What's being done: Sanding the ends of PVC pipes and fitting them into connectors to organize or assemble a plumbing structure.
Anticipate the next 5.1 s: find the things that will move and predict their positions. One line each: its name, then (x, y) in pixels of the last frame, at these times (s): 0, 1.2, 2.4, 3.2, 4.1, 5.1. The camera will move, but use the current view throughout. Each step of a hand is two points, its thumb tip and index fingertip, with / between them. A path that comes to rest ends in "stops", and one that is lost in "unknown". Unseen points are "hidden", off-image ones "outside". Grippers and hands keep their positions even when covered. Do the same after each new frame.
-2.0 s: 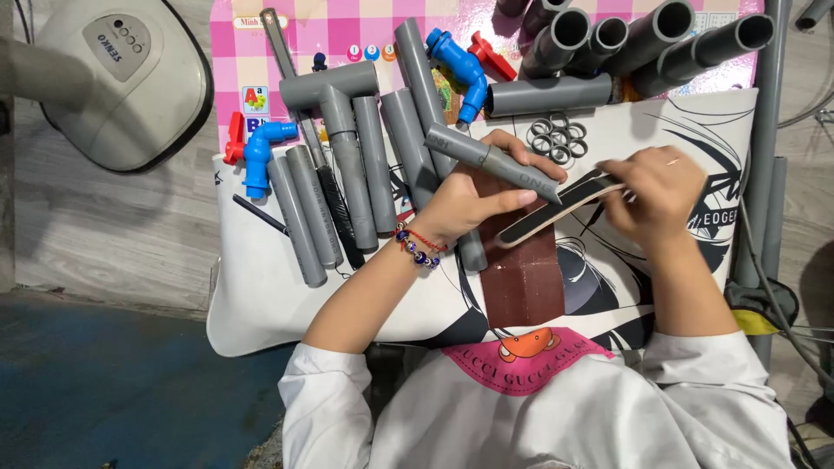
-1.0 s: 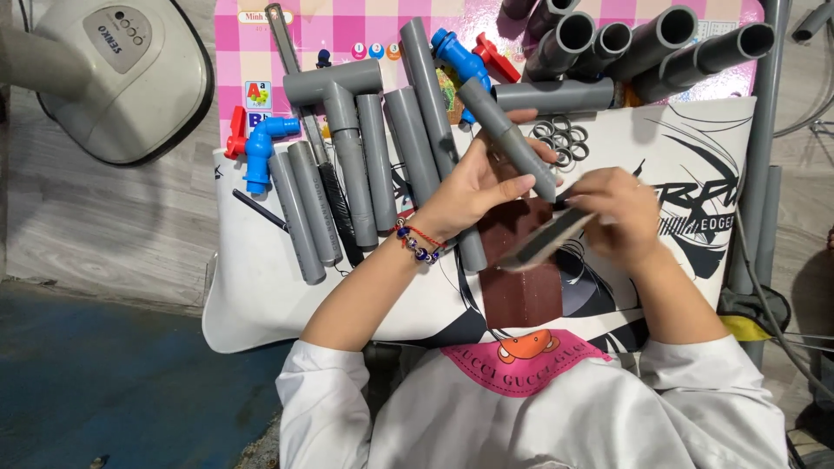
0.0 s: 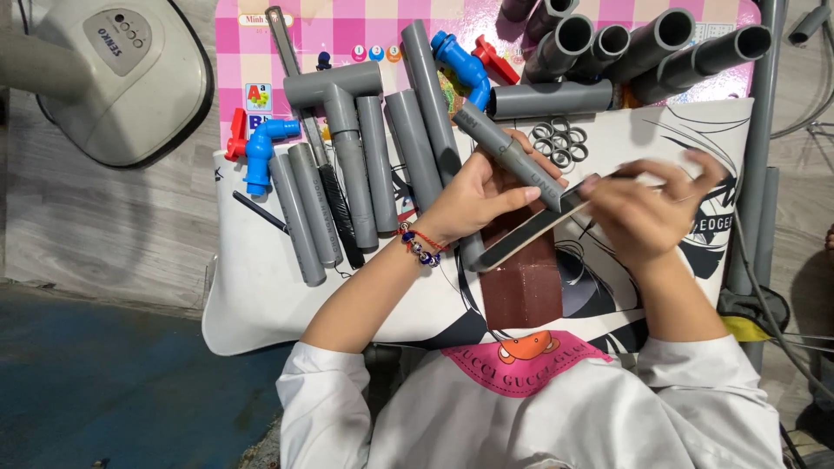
black emery file: (543, 221) (545, 228) (570, 213) (579, 201) (534, 229) (587, 195)
right hand: (581, 179)/(586, 196) (573, 194)/(585, 189) (593, 175)/(606, 177) (608, 164)/(622, 164) (560, 196)/(574, 196) (632, 158)/(641, 161)

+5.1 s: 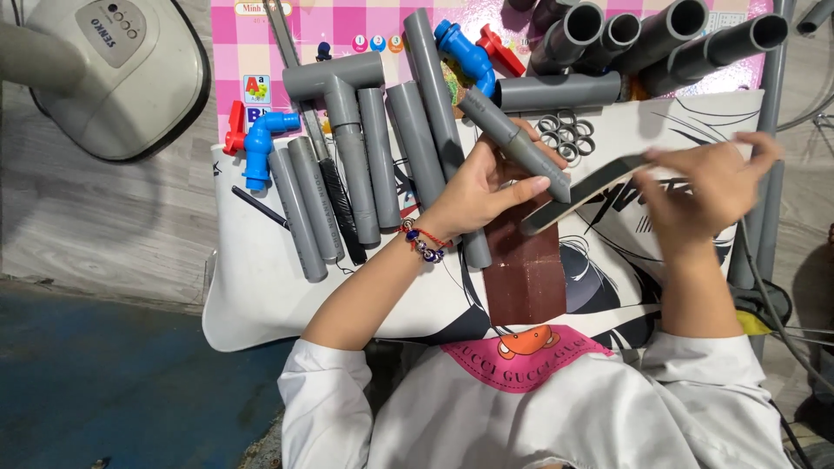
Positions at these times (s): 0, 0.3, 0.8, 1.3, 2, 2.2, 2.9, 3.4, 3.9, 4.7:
short gray PVC pipe with angled tip: (516, 143) (522, 142) (546, 146) (548, 148) (549, 145) (549, 148) (542, 138) (524, 146) (517, 144) (522, 139)
black emery file: (589, 190) (754, 102) (589, 214) (589, 218) (585, 212) (587, 214) (629, 191) (553, 218) (571, 207) (587, 203)
left hand: (539, 188)/(535, 138) (543, 187)/(543, 124) (553, 192)/(520, 91) (551, 193)/(522, 90) (555, 201)/(530, 94) (555, 202)/(530, 98) (547, 190)/(520, 87) (543, 191)/(532, 102) (536, 187)/(527, 96) (547, 178)/(529, 96)
right hand: (636, 153)/(645, 156) (712, 135)/(730, 146) (555, 231)/(592, 184) (547, 216)/(595, 180) (543, 228)/(600, 184) (553, 213)/(607, 178) (580, 202)/(647, 160) (574, 186)/(573, 188) (601, 176)/(595, 171) (554, 190)/(560, 198)

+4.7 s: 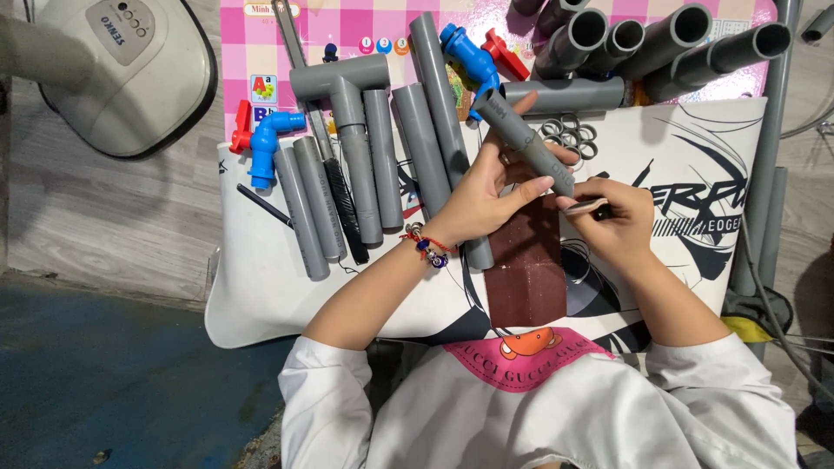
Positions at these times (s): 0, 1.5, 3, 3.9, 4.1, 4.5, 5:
short gray PVC pipe with angled tip: (525, 142) (526, 150) (512, 135) (531, 143) (535, 146) (545, 145) (544, 143)
black emery file: (589, 206) (548, 227) (650, 147) (594, 209) (643, 198) (562, 216) (582, 205)
left hand: (550, 181)/(532, 100) (541, 195)/(536, 111) (533, 178)/(518, 112) (545, 186)/(522, 103) (549, 194)/(535, 109) (546, 191)/(533, 105) (548, 191)/(531, 102)
right hand: (556, 193)/(562, 200) (575, 198)/(575, 187) (647, 170)/(643, 188) (561, 202)/(593, 191) (608, 190)/(629, 176) (584, 196)/(586, 178) (604, 184)/(625, 171)

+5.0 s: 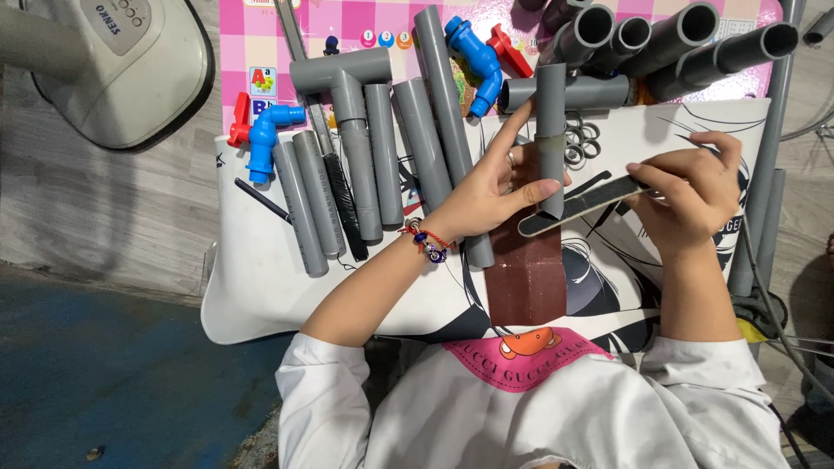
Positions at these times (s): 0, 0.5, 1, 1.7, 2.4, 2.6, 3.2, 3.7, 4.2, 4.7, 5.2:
short gray PVC pipe with angled tip: (551, 139) (556, 141) (496, 99) (533, 152) (537, 157) (536, 155) (534, 156) (538, 159) (538, 160) (530, 155) (508, 137)
black emery file: (586, 203) (569, 214) (711, 175) (580, 225) (540, 238) (581, 216) (553, 233) (565, 236) (585, 228) (584, 220) (760, 125)
left hand: (554, 188)/(538, 98) (555, 191)/(544, 100) (512, 143)/(481, 62) (552, 198)/(541, 114) (558, 204)/(546, 121) (557, 204)/(546, 119) (556, 206)/(542, 122) (560, 207)/(546, 125) (559, 211)/(548, 127) (555, 203)/(539, 121) (536, 181)/(508, 101)
right hand: (609, 183)/(631, 169) (601, 198)/(612, 185) (691, 157)/(698, 172) (628, 181)/(630, 184) (579, 210)/(588, 204) (614, 171)/(629, 172) (585, 207)/(604, 188) (602, 205)/(619, 182) (619, 191)/(640, 175) (642, 163)/(638, 171) (733, 148)/(723, 158)

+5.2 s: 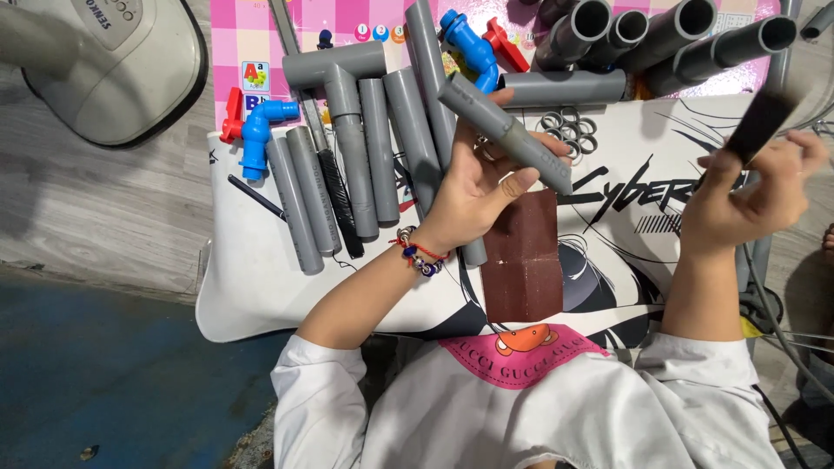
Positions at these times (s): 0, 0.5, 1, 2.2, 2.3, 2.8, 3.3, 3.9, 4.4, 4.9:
short gray PVC pipe with angled tip: (507, 133) (549, 153) (540, 153) (536, 130) (537, 130) (583, 219) (624, 220) (686, 201) (615, 242) (623, 250)
black emery file: (762, 120) (579, 263) (578, 261) (605, 150) (604, 148) (604, 134) stops
left hand: (535, 178)/(507, 96) (558, 197)/(523, 105) (547, 186)/(515, 102) (526, 207)/(543, 134) (522, 206)/(539, 134) (526, 234)/(585, 200) (525, 227)/(517, 188) (532, 232)/(523, 196) (532, 249)/(521, 186) (534, 245)/(527, 196)
right hand: (734, 143)/(724, 154) (549, 228)/(577, 204) (553, 224)/(576, 207) (607, 165)/(610, 137) (607, 161)/(609, 134) (624, 217)/(577, 196) (631, 238)/(639, 209) (699, 211)/(689, 183) (586, 247)/(592, 229) (595, 256)/(596, 245)

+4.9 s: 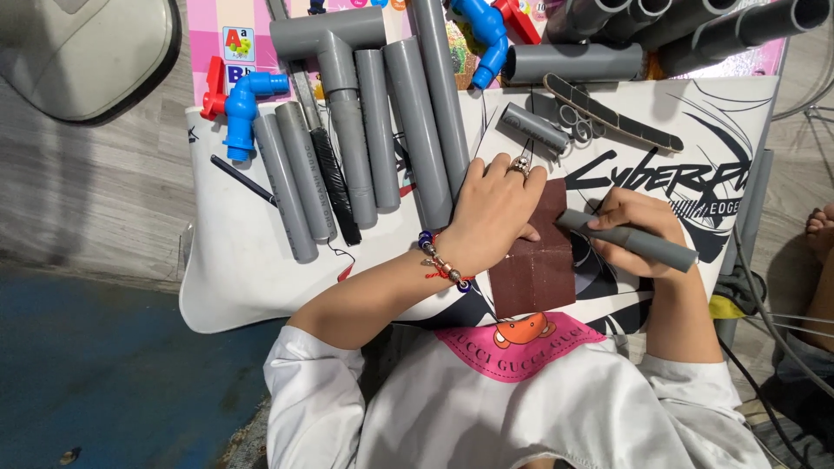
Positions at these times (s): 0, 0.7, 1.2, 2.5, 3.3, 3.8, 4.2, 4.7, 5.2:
short gray PVC pipe with angled tip: (625, 240) (631, 231) (629, 241) (625, 174) (636, 157) (638, 157) (636, 157) (638, 151) (623, 159)
left hand: (534, 233)/(530, 181) (533, 233)/(527, 175) (536, 231)/(536, 173) (531, 230)/(539, 166) (540, 216)/(549, 145) (538, 215)/(539, 157) (539, 215)/(542, 158) (538, 214)/(541, 161) (540, 214)/(554, 160)
right hand: (597, 245)/(599, 234) (596, 230)/(603, 225) (598, 242)/(600, 237) (592, 211)/(596, 180) (597, 183)/(616, 157) (597, 181)/(617, 159) (593, 181)/(616, 160) (599, 168)/(623, 147) (590, 183)/(606, 159)

